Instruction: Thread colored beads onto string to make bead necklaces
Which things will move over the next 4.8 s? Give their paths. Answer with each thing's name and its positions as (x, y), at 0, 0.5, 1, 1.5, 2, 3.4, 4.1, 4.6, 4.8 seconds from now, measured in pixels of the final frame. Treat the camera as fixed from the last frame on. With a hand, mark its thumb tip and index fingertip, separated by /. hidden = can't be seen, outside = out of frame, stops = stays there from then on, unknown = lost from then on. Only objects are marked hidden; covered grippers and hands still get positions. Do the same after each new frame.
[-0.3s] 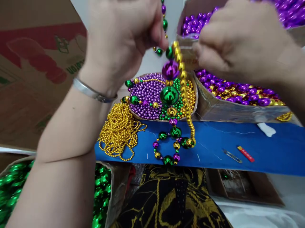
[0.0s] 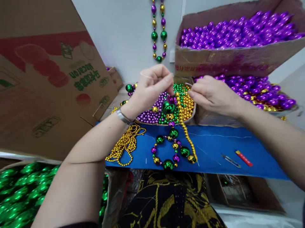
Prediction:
purple, green and gold bead necklace: (173, 132) (177, 141) (180, 141) (174, 142) (177, 139) (179, 147) (182, 150) (175, 153) (175, 152)
left hand: (177, 76)/(169, 85) (195, 97)/(189, 104) (197, 96)/(194, 102) (189, 121)/(186, 124) (192, 115)/(190, 119) (188, 127)/(185, 130) (190, 131)/(188, 134) (185, 148)/(183, 151) (188, 149)/(186, 153)
right hand: (186, 95)/(196, 101) (197, 114)/(203, 118) (195, 120)/(189, 118) (189, 119)/(187, 119) (200, 120)/(197, 115) unknown

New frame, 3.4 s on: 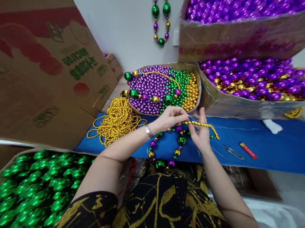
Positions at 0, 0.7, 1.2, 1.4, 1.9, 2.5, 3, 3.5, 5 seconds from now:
purple, green and gold bead necklace: (180, 138) (184, 141) (175, 144) (175, 143) (178, 146) (177, 144) (178, 145) (178, 141) (176, 142)
left hand: (191, 117)/(187, 120) (193, 121)/(190, 125) (187, 139)/(184, 142) (189, 141)/(187, 144) (186, 130)/(182, 134) (181, 129)/(179, 130) (179, 134)/(184, 128) (168, 127)/(166, 132) (178, 128)/(179, 132)

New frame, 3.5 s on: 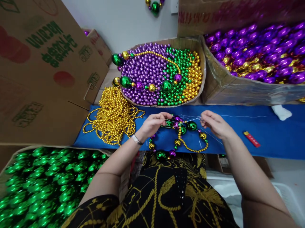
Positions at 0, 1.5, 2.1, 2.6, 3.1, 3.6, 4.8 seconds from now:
purple, green and gold bead necklace: (178, 136) (177, 138) (175, 138) (175, 139) (175, 136) (176, 137) (185, 135)
left hand: (167, 121)/(165, 126) (179, 122)/(180, 127) (174, 114)/(176, 120) (175, 116)/(178, 121) (164, 119)/(161, 125) (170, 121)/(169, 127) (186, 127)/(189, 119)
right hand: (199, 118)/(199, 121) (175, 112)/(174, 110) (177, 126)/(176, 121) (181, 124)/(181, 125) (208, 115)/(202, 121) (189, 121)/(190, 120) (234, 134)/(234, 133)

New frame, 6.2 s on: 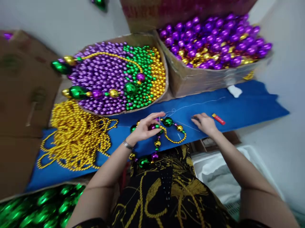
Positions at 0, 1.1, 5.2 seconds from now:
metal thread snips: (196, 120) (202, 125) (202, 125)
left hand: (162, 131)/(165, 114) (160, 131)/(161, 109) (183, 142)/(185, 139)
right hand: (193, 119)/(193, 116) (162, 120)/(168, 123) unknown

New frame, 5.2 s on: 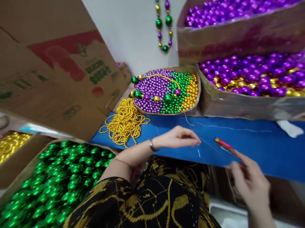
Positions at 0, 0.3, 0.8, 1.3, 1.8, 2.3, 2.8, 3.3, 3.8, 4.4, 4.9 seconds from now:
purple, green and gold bead necklace: (154, 89) (154, 89) (154, 90) (155, 92) (145, 88) (128, 112) (146, 122) (141, 123) (143, 118) stops
long white string: (234, 129) (234, 129) (234, 129) (234, 129) (234, 129) (234, 129) (234, 129) (234, 129) (234, 129) (194, 126) (215, 126)
left hand: (197, 142)/(200, 143) (171, 130)/(175, 130) (130, 80)/(132, 74) (136, 82)/(136, 77) (117, 66)/(114, 65) (99, 100)/(97, 97) (147, 141)/(148, 139) (152, 139)/(153, 136) (182, 144)/(182, 143) (188, 141)/(187, 142) (194, 134)/(192, 132)

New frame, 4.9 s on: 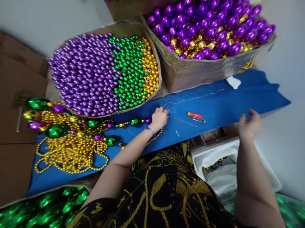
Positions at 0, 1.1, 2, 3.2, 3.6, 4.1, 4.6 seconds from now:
red lighter: (194, 115) (194, 115) (190, 115) (188, 115) stops
long white string: (183, 101) (189, 103) (191, 103) (187, 102) (184, 103) stops
long thin beading needle: (187, 123) (187, 123) (187, 123) (166, 120) (165, 121) (162, 125) (162, 126)
left hand: (167, 116)/(165, 115) (154, 110)/(154, 113) (155, 120)/(155, 116) (152, 127)/(153, 124) (154, 126)/(155, 126) (156, 128)/(157, 128) (156, 128)/(157, 128)

